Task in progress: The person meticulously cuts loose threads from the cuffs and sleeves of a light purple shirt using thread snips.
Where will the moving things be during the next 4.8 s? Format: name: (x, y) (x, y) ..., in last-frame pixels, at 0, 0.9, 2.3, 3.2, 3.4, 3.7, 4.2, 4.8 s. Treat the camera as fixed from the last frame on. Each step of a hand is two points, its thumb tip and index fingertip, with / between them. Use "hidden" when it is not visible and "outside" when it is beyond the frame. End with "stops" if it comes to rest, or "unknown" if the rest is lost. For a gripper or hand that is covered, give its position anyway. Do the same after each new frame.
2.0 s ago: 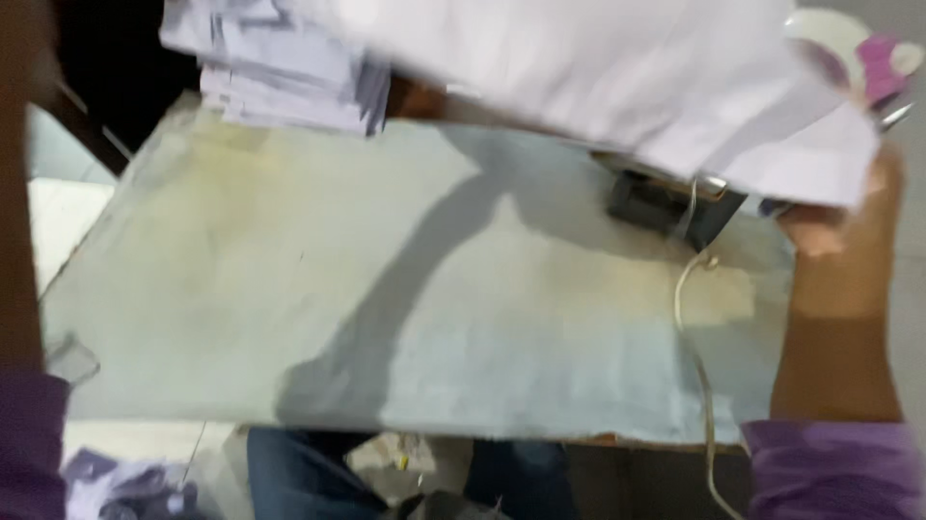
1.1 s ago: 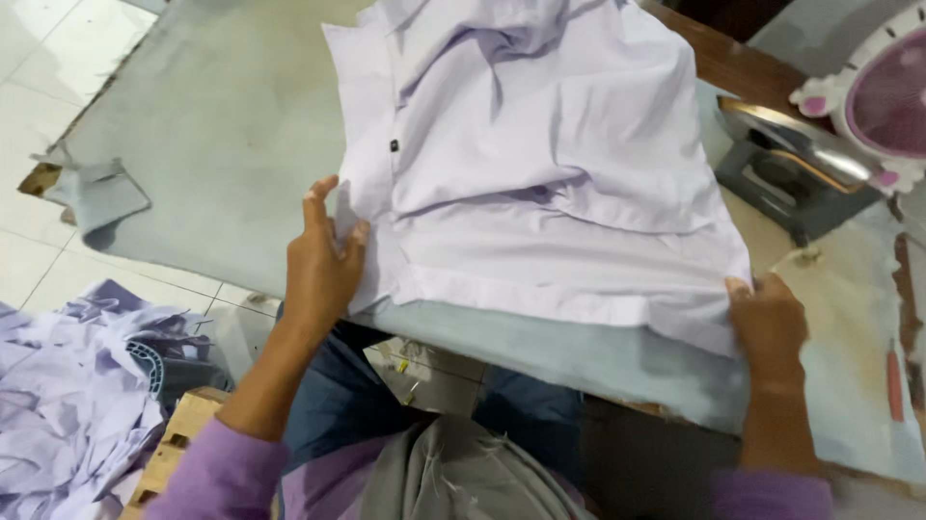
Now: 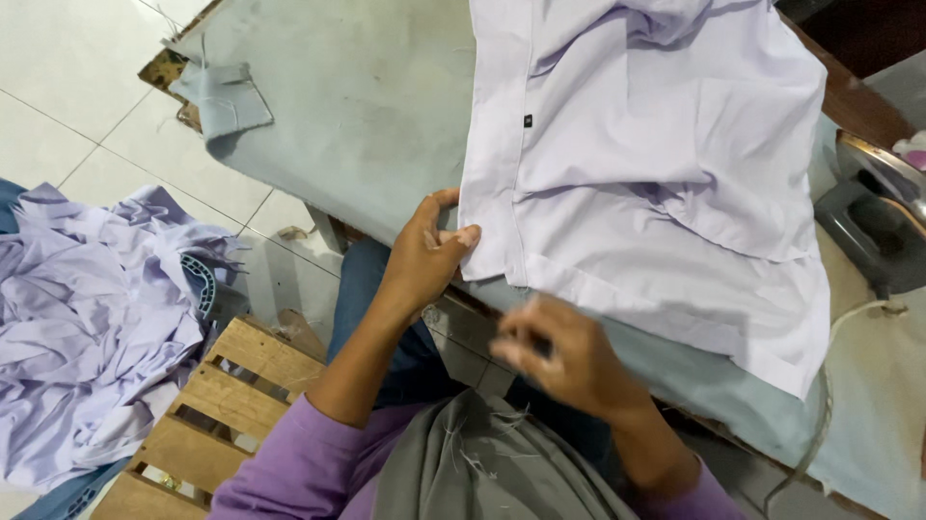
light purple collared shirt: (644, 173) (682, 166) (682, 169) (688, 166) (687, 163) stops
black thread snips: (538, 344) (596, 242) (582, 252) (583, 248) (576, 240) (558, 253) (571, 274) (565, 255)
left hand: (469, 229)/(457, 194) (515, 243)/(520, 230) (515, 247)/(510, 239) (508, 235)/(524, 232) (510, 235)/(525, 229) (508, 235)/(520, 230) (517, 240)/(523, 233) (517, 247)/(519, 236)
right hand: (497, 346)/(497, 335) (565, 246)/(567, 208) (539, 259)/(544, 222) (590, 257)/(570, 226) (567, 246)/(570, 216) (548, 261)/(546, 224) (530, 283)/(544, 241) (533, 243)/(534, 228)

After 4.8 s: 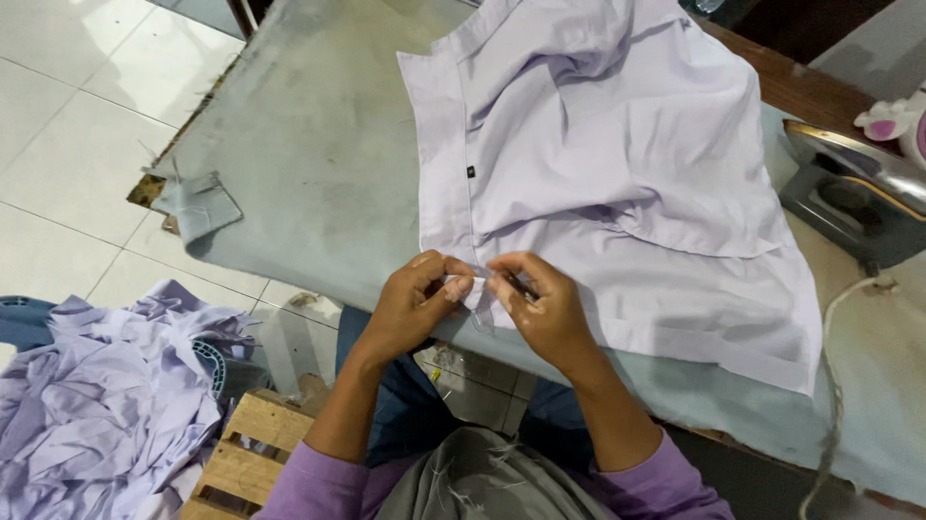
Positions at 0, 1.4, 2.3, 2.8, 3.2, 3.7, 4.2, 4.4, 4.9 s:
light purple collared shirt: (608, 185) (603, 180) (601, 182) (594, 185) (601, 192) (604, 197) (614, 213) (638, 207) (666, 204)
black thread snips: (521, 286) (554, 382) (540, 339) (520, 405) (524, 324) (532, 350) (588, 361) (580, 369) (592, 365)
left hand: (474, 287)/(476, 275) (466, 276)/(474, 277) (471, 283)/(471, 275) (450, 299)/(440, 294) (468, 287)/(433, 267) (490, 323)/(498, 334) (504, 339)/(503, 363) (516, 342)/(519, 364) (548, 348)/(544, 364)
right hand: (489, 280)/(487, 266) (506, 411)/(531, 423) (498, 332)/(496, 331) (480, 417)/(493, 426) (509, 316)/(505, 318) (497, 343)/(498, 346) (573, 367)/(563, 351) (566, 375)/(562, 366) (581, 364)/(582, 374)

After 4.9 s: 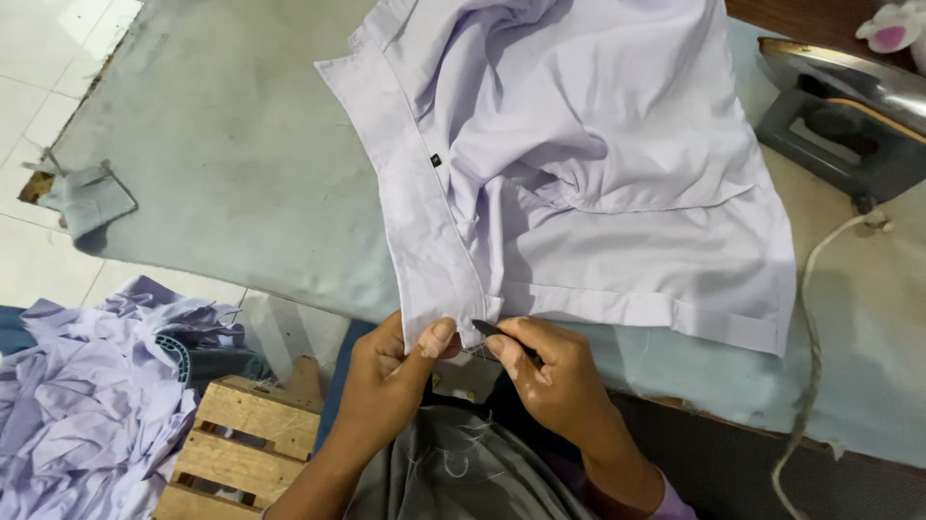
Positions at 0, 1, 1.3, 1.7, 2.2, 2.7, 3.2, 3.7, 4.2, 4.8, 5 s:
light purple collared shirt: (572, 152) (582, 161) (584, 165) (586, 167) (584, 171) (572, 168) stops
black thread snips: (505, 339) (541, 358) (530, 362) (522, 364) (519, 355) (531, 397) (523, 361) (482, 414) (483, 356) stops
left hand: (445, 326)/(453, 343) (485, 335)/(495, 339) (476, 338)/(484, 338) (478, 343)/(487, 350) (481, 350)/(482, 366) (450, 345)/(461, 346) (445, 350)/(446, 358) (422, 332)/(429, 321) (419, 331)/(424, 327) (419, 333)/(423, 336) (421, 334)/(426, 335)
right hand: (491, 340)/(495, 350) (537, 365)/(521, 359) (522, 371)/(515, 354) (514, 365)/(528, 389) (512, 357)/(515, 381) (491, 393)/(497, 419) (485, 347)/(487, 341) (449, 440)/(454, 424) (470, 363)/(485, 351) (470, 363)/(483, 352) (468, 357)/(477, 352)

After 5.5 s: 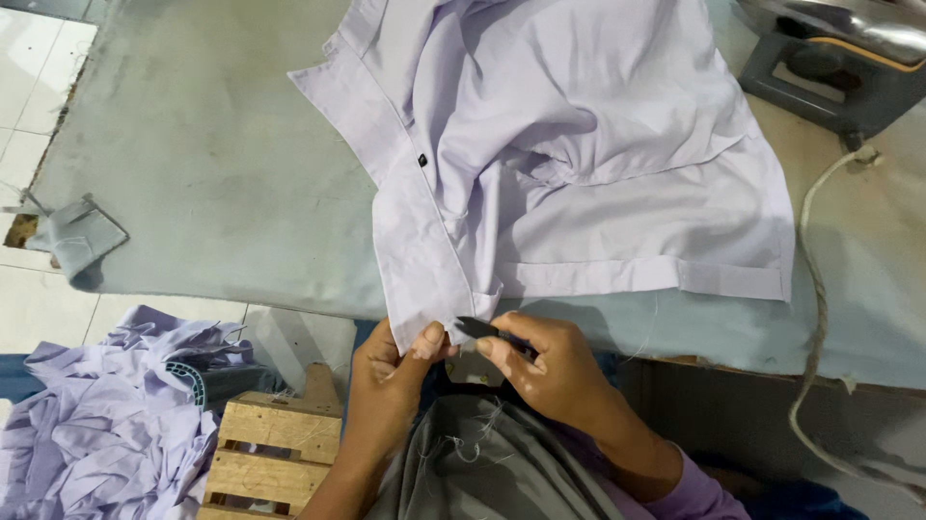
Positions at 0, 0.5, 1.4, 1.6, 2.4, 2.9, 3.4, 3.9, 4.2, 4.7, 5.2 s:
light purple collared shirt: (558, 142) (546, 143) (527, 141) (528, 136) (523, 155) (519, 152) (517, 155) (509, 157) (504, 160) stops
black thread snips: (492, 334) (459, 326) (459, 232) (463, 214) (542, 361) (505, 347) (528, 362) (517, 335) (480, 334) (518, 337) (484, 330)
left hand: (436, 330)/(441, 319) (417, 334)/(416, 304) (394, 332)/(401, 304) (391, 333)/(400, 309) (434, 340)/(448, 320) (447, 346)/(454, 316) (445, 345)/(454, 315) (422, 342)/(432, 329) (418, 334)/(418, 313) (407, 323)/(388, 299) (419, 324)/(399, 300)
right hand: (483, 344)/(483, 352) (448, 337)/(442, 318) (430, 253)/(436, 214) (441, 229)/(447, 241) (498, 358)/(523, 385) (507, 359)/(508, 366) (502, 384)/(509, 365) (494, 356)/(494, 333) (462, 334)/(449, 321) (503, 355)/(501, 328) (473, 343)/(482, 332)

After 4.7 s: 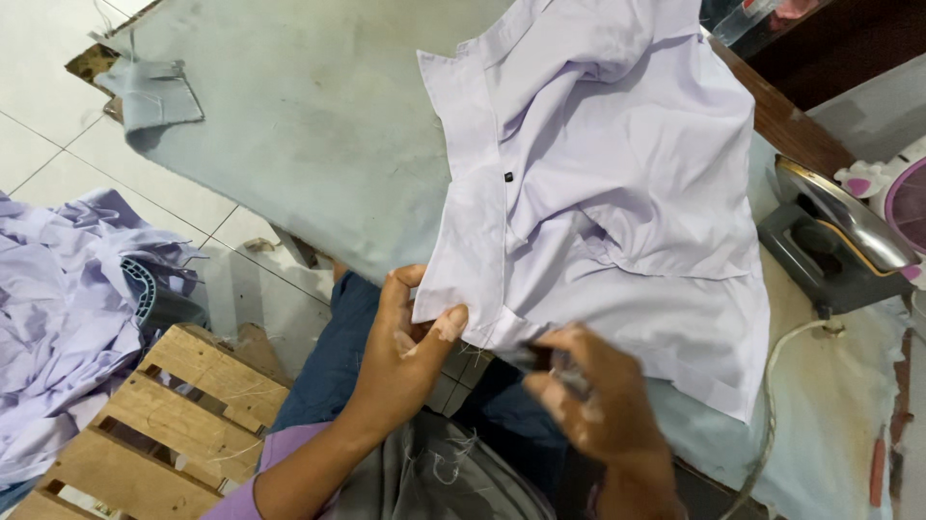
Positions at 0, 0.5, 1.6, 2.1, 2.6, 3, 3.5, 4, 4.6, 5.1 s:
black thread snips: (550, 364) (519, 346) (516, 354) (532, 343) (519, 370) (519, 367) (513, 364) (535, 372) (545, 375) (550, 396)
left hand: (460, 312)/(444, 283) (469, 316)/(453, 288) (456, 319)/(453, 305) (453, 323)/(450, 309) (446, 320)/(451, 297) (453, 323)/(466, 310) (457, 323)/(471, 308) (456, 331)/(460, 304) (466, 337)/(473, 310) (435, 304)/(442, 307)
right hand: (528, 376)/(538, 350) (504, 355)/(515, 348) (501, 360)/(505, 362) (511, 354)/(514, 350) (494, 382)/(513, 358) (499, 366)/(519, 358) (495, 364)/(516, 358) (495, 378)/(521, 350) (512, 368)/(522, 351) (515, 385)/(516, 386)

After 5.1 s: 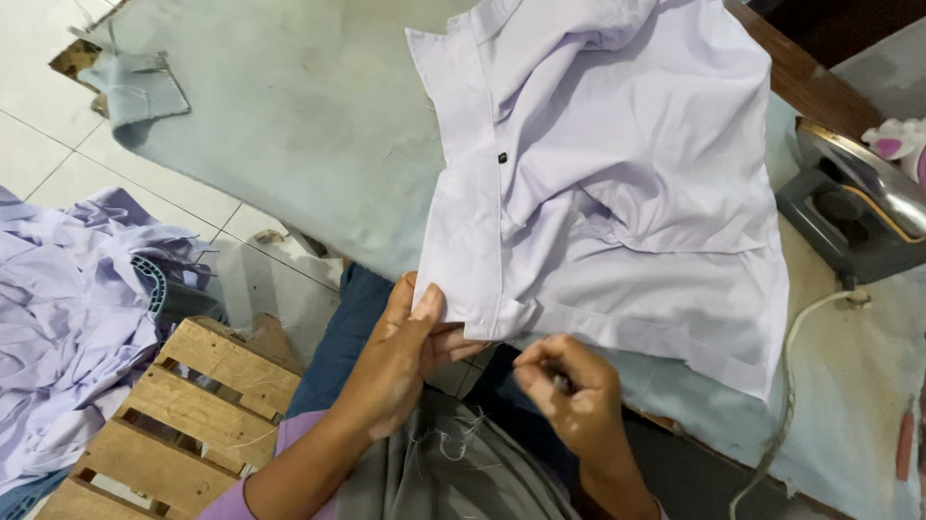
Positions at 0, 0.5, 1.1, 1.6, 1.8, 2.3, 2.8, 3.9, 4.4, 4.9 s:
black thread snips: (557, 378) (545, 360) (507, 356) (560, 364) (534, 355) (527, 379) (521, 345) (517, 342) (479, 383) (477, 393)
left hand: (435, 289)/(443, 292) (486, 358)/(495, 350) (478, 372)/(487, 369) (479, 414)/(474, 394) (456, 338)/(468, 341) (470, 349)/(479, 359) (464, 341)/(477, 344) (462, 347)/(475, 352) (441, 343)/(458, 360) (418, 359)/(418, 342)
right hand: (520, 369)/(522, 369) (531, 368)/(535, 343) (502, 357)/(511, 346) (528, 368)/(540, 343) (505, 356)/(513, 341) (505, 380)/(498, 375) (524, 350)/(522, 321) (516, 355)/(515, 323) (498, 404)/(470, 397) (479, 404)/(460, 400)

